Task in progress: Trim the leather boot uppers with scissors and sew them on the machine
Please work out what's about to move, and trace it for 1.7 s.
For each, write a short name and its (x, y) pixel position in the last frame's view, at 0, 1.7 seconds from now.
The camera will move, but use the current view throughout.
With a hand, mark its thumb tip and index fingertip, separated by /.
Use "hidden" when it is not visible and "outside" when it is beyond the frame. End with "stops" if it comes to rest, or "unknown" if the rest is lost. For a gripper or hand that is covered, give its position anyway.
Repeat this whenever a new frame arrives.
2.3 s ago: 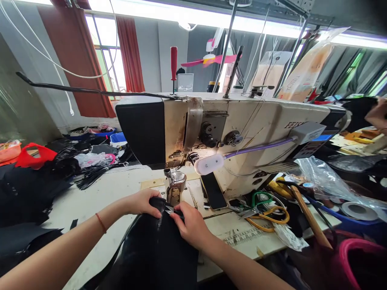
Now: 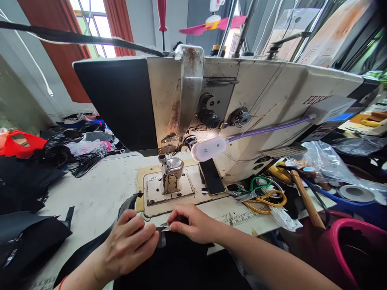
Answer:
black leather boot upper: (163, 264) (168, 188)
small metal thread scissors: (166, 228) (181, 180)
left hand: (151, 231)/(157, 235) (166, 161)/(166, 168)
right hand: (169, 228)/(169, 227) (183, 176)/(174, 168)

